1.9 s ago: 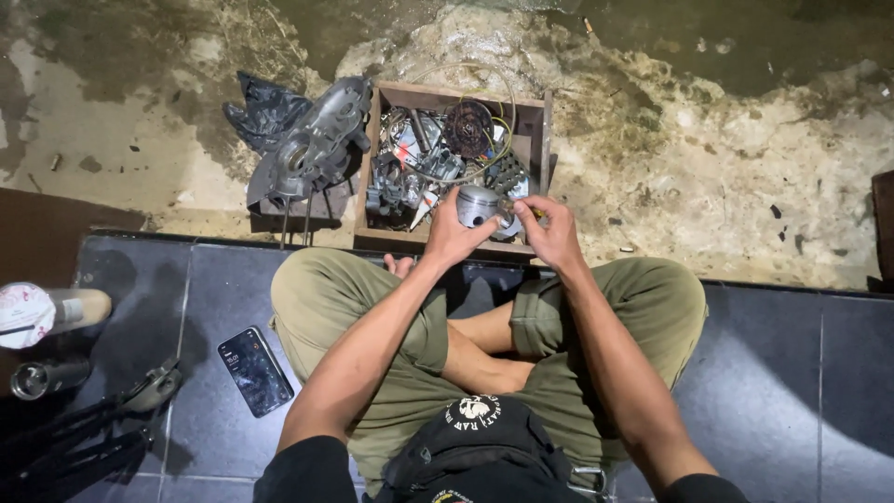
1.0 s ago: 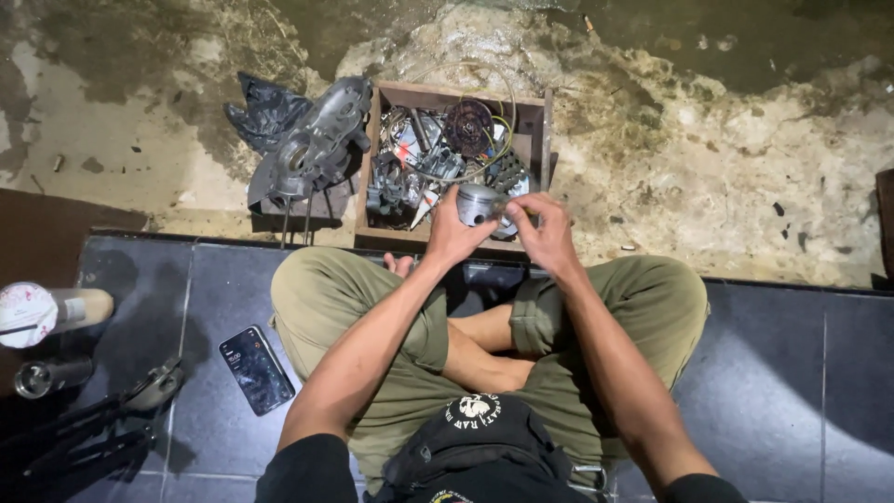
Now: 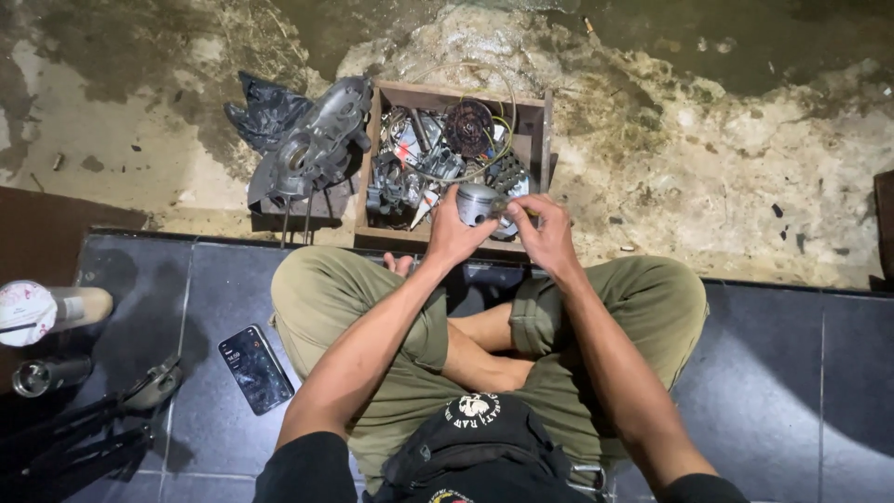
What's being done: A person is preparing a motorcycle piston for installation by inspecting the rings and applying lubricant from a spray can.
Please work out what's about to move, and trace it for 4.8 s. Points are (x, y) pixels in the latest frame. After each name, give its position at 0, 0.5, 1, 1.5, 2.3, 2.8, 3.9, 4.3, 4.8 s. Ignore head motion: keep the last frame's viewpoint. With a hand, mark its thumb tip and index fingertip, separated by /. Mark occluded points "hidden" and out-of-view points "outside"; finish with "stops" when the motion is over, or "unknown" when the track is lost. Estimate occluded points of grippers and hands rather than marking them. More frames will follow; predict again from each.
left hand: (503, 217)/(477, 192) (499, 206)/(483, 191) (508, 213)/(485, 188) (505, 216)/(474, 179) (502, 213)/(469, 177) (500, 214)/(466, 177) (496, 205)/(470, 181) (506, 216)/(490, 207) (505, 219)/(482, 195)

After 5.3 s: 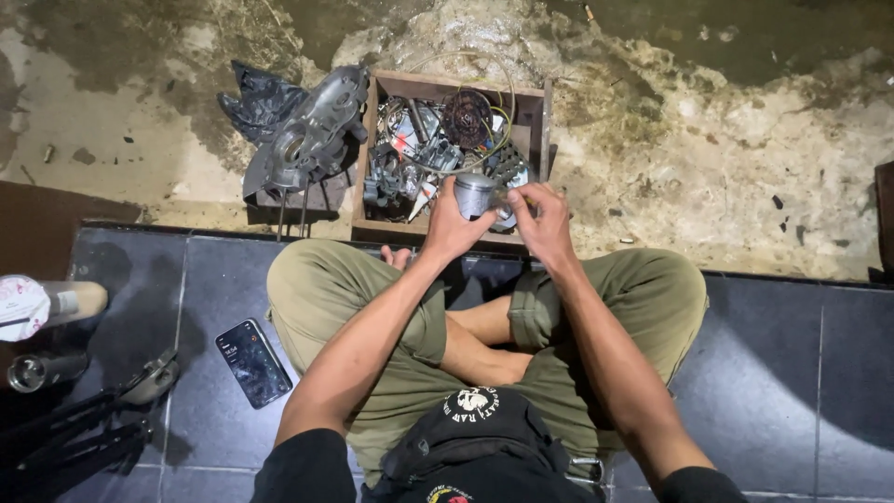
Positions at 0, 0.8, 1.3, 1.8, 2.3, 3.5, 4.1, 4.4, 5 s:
left hand: (499, 209)/(473, 182) (493, 209)/(461, 178) (490, 211)/(457, 179) (491, 210)/(459, 181) (500, 207)/(468, 182) (500, 199)/(498, 200) stops

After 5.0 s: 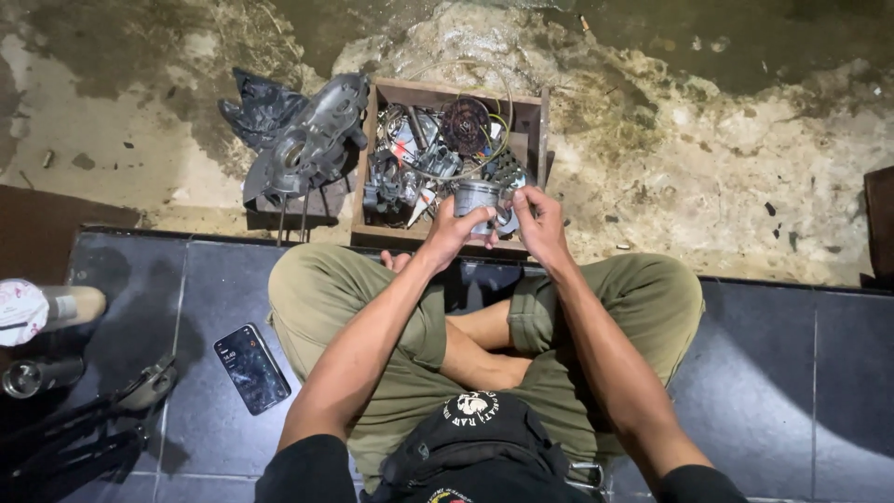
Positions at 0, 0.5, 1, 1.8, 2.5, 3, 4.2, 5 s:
left hand: (496, 207)/(492, 210) (496, 208)/(491, 210) (496, 208)/(492, 209) (495, 209)/(489, 213) (496, 215)/(486, 212) (494, 215)/(483, 207) (497, 214)/(473, 200) (497, 216)/(469, 198)

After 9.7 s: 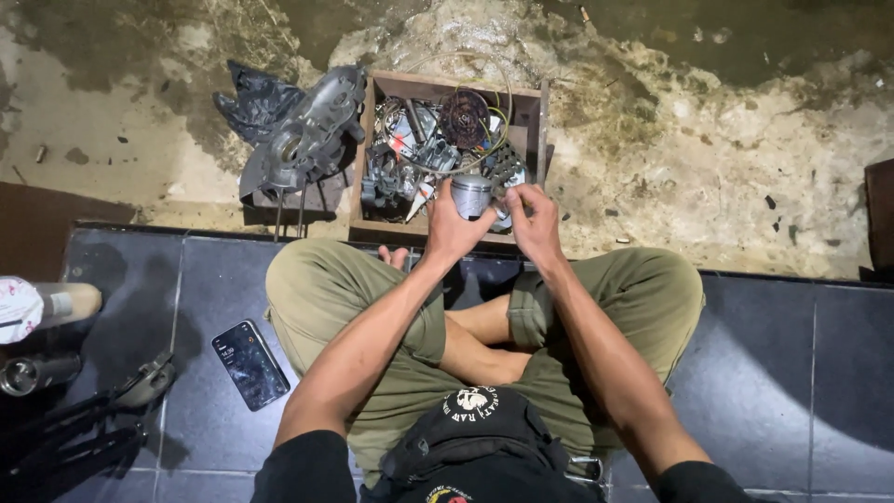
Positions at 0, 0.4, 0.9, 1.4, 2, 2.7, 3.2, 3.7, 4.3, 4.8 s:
left hand: (497, 211)/(468, 186) (498, 208)/(478, 197) (490, 196)/(485, 200) (490, 195)/(491, 204) (494, 200)/(490, 205) (494, 199)/(486, 203) (495, 203)/(482, 203) stops

